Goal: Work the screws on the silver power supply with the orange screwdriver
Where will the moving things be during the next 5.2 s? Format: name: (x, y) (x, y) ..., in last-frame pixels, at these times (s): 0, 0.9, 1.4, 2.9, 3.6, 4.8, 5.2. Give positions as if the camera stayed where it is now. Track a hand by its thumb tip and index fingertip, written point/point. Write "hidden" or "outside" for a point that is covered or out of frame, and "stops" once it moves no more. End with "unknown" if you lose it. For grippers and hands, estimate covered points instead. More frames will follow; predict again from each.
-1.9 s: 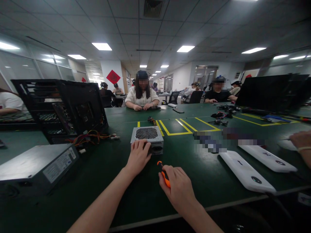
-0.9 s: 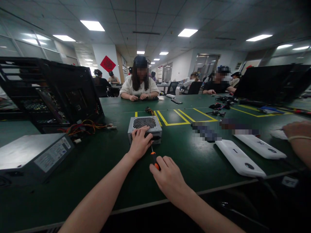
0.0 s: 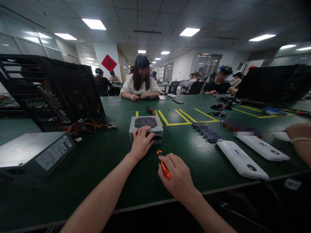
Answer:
orange and black screwdriver: (162, 161) (163, 162) (173, 162) (175, 165) (177, 164) (174, 161) (173, 161)
right hand: (162, 164)/(159, 159) (163, 164)/(159, 159) (173, 167)/(169, 160) (174, 169)/(171, 163) (175, 167)/(173, 159) (173, 166)/(170, 159) (173, 166)/(170, 157)

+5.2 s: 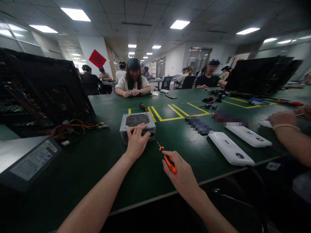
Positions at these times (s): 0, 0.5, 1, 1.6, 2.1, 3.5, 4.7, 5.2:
orange and black screwdriver: (166, 157) (164, 156) (161, 156) (165, 150) (164, 149) (162, 155) stops
left hand: (148, 136)/(151, 135) (148, 136)/(150, 134) (147, 136)/(149, 134) (147, 136)/(149, 128) (146, 135)/(148, 123) (148, 138)/(150, 127) stops
right hand: (166, 161)/(162, 154) (164, 160)/(160, 153) (163, 160)/(158, 152) (165, 154)/(165, 153) (165, 153)/(164, 149) (164, 166)/(156, 157) (166, 162)/(161, 156) (165, 163)/(161, 156)

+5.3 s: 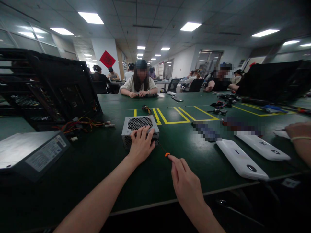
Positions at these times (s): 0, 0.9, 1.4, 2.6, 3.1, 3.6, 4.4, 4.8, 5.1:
orange and black screwdriver: (168, 156) (166, 160) (170, 165) (171, 158) (166, 157) (168, 158) (170, 158) (172, 154) (170, 156)
left hand: (154, 141)/(154, 130) (154, 141)/(153, 139) stops
right hand: (173, 165)/(167, 158) (167, 164)/(164, 158) (163, 158)/(164, 159) (172, 163)/(170, 156) (168, 161)/(164, 158) (169, 158)/(169, 156) (170, 160)/(169, 155) (173, 156)/(170, 153) (172, 161)/(169, 155)

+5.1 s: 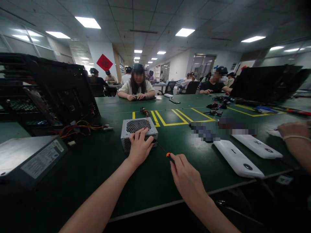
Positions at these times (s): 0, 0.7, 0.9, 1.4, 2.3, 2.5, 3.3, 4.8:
left hand: (152, 143)/(152, 141) (151, 142)/(152, 140) (151, 142)/(152, 140) (151, 142)/(152, 140) (152, 142)/(152, 140) (152, 142)/(152, 140) (152, 143)/(152, 139) (151, 142)/(151, 132)
right hand: (172, 162)/(168, 157) (171, 158)/(167, 154) (169, 159)/(167, 158) (167, 158)/(165, 162) (167, 165)/(164, 160) (169, 167)/(164, 159) (172, 160)/(169, 156) (170, 163)/(165, 157)

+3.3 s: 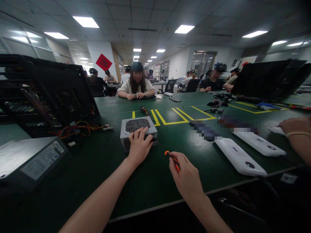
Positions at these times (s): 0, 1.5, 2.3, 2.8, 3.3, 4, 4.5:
orange and black screwdriver: (171, 157) (167, 156) (169, 156) (170, 154) (161, 142) (162, 162) (171, 160)
left hand: (152, 142)/(152, 139) (151, 142)/(150, 131) (151, 142)/(151, 132) (151, 141)/(151, 132) (148, 143)/(149, 129) (148, 142)/(150, 132) (155, 143)/(157, 133)
right hand: (172, 159)/(169, 155) (170, 162)/(165, 156) (170, 161)/(170, 158) (171, 157)/(170, 155) (158, 148)/(157, 150) (161, 180)/(160, 167) (170, 170)/(168, 166)

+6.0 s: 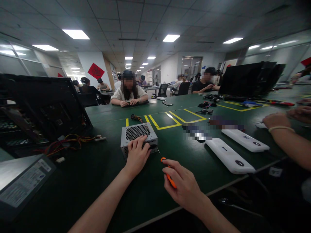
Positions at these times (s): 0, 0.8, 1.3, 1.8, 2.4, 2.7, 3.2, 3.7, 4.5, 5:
orange and black screwdriver: (166, 168) (178, 168) (177, 170) (177, 170) (161, 188) (161, 188) (161, 185) (160, 180) (158, 173) (158, 173)
left hand: (149, 149)/(150, 147) (141, 148)/(145, 140) (135, 169)/(138, 165) (137, 167)/(139, 166) (146, 151)/(146, 155) (145, 151)/(146, 155) (146, 151)/(148, 155) (150, 153)/(151, 155) (149, 155)/(151, 151) (149, 156)/(151, 152)
right hand: (168, 175)/(163, 170) (176, 172)/(174, 167) (176, 173)/(174, 169) (177, 173)/(174, 169) (169, 205)/(160, 196) (169, 203)/(159, 195) (168, 202)/(158, 194) (164, 195)/(155, 188) (161, 187)/(151, 182) (160, 187)/(151, 182)

